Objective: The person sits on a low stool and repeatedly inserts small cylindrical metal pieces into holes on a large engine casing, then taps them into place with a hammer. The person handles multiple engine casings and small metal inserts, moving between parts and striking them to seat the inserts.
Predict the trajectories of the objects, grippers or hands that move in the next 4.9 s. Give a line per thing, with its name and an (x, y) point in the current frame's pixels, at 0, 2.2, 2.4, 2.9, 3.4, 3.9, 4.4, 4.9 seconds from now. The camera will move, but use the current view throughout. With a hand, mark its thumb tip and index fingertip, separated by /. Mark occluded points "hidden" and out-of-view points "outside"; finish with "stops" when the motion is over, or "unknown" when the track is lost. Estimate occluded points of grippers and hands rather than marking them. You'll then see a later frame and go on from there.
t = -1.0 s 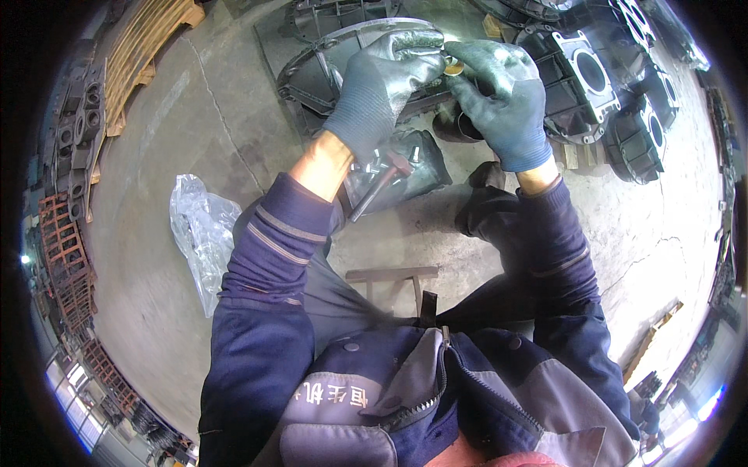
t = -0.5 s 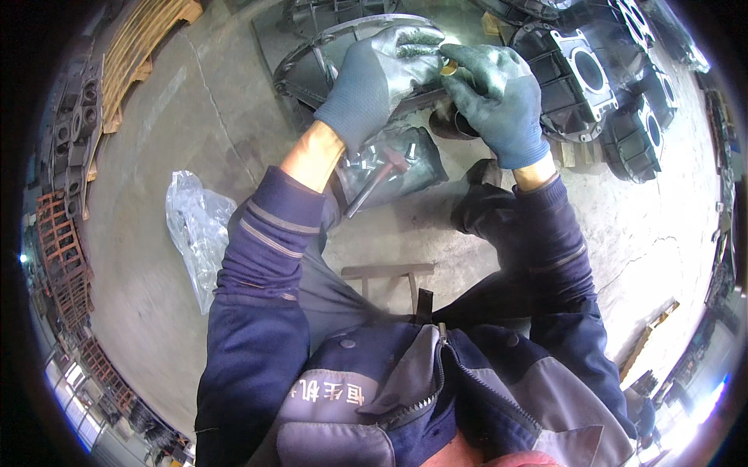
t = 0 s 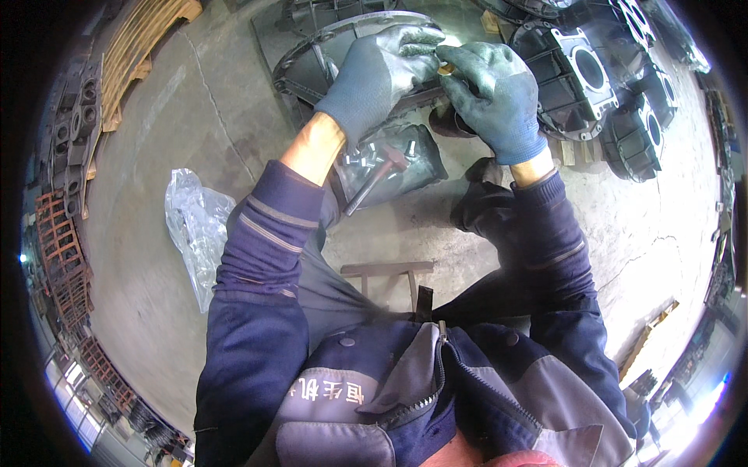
brass-lined cylindrical bushing: (445, 69) (478, 112) (491, 90) (440, 29) (424, 37) stops
large gray engine casing: (334, 63) hidden (365, 69) (369, 58) (368, 65) stops
right hand: (450, 78)/(444, 47) (473, 114)/(481, 109) (484, 92)/(493, 85) (433, 37)/(439, 23) (419, 38)/(425, 32) (417, 35)/(434, 39) stops

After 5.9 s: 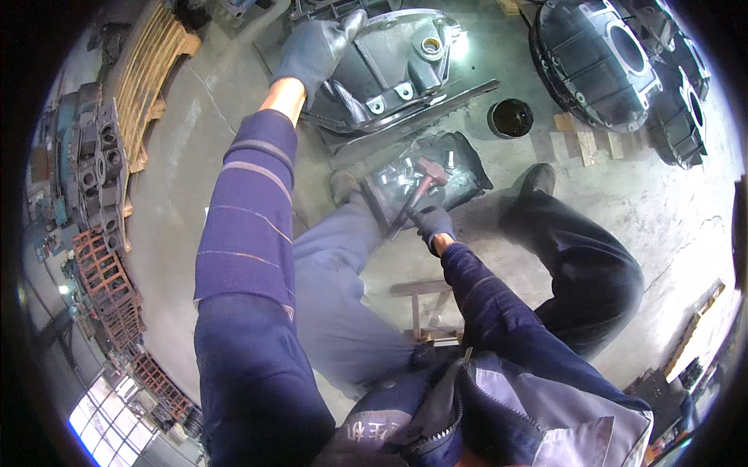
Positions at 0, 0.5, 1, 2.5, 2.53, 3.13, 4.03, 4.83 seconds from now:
red-headed hammer: (417, 194) (422, 191) (436, 186) (472, 41) (477, 36) (452, 180) (412, 212) (412, 212)
stepped steel driver punch: (450, 159) (450, 159) (450, 159) (450, 159) (450, 159) hidden hidden (432, 43)
large gray engine casing: (380, 70) (380, 69) (382, 69) (384, 71) (383, 71) (380, 100) (380, 71) (381, 71)
right hand: (409, 210)/(417, 217) (397, 214)/(404, 217) (414, 201)/(416, 204) (499, 92)/(510, 82) (503, 92)/(513, 79) (456, 208)/(457, 218) (448, 182)/(450, 175) (432, 42)/(437, 19)

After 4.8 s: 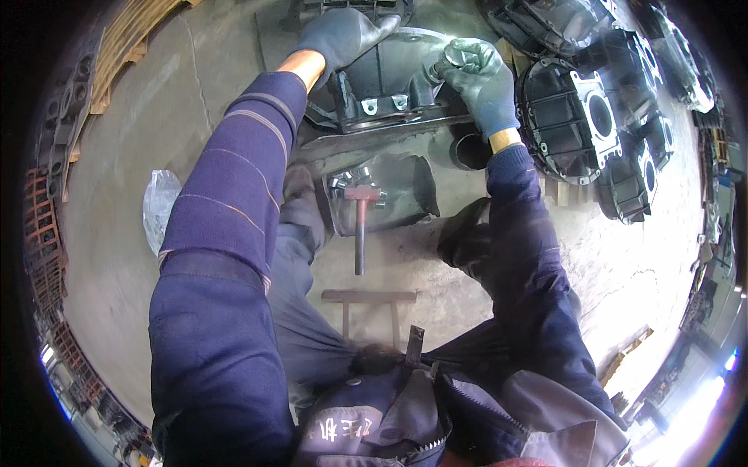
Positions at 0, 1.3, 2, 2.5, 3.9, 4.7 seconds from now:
red-headed hammer: (360, 219) (643, 85) (660, 80) (669, 74) (555, 24) (560, 57)
left hand: (398, 26)/(359, 43) (384, 16)/(360, 32) (384, 19)/(360, 31) (386, 20)/(365, 31) stops
right hand: (440, 67)/(451, 48) (598, 132)/(587, 117) (585, 82)/(581, 83) (576, 83)/(583, 78) (570, 87)/(578, 90) (535, 102)/(540, 94)

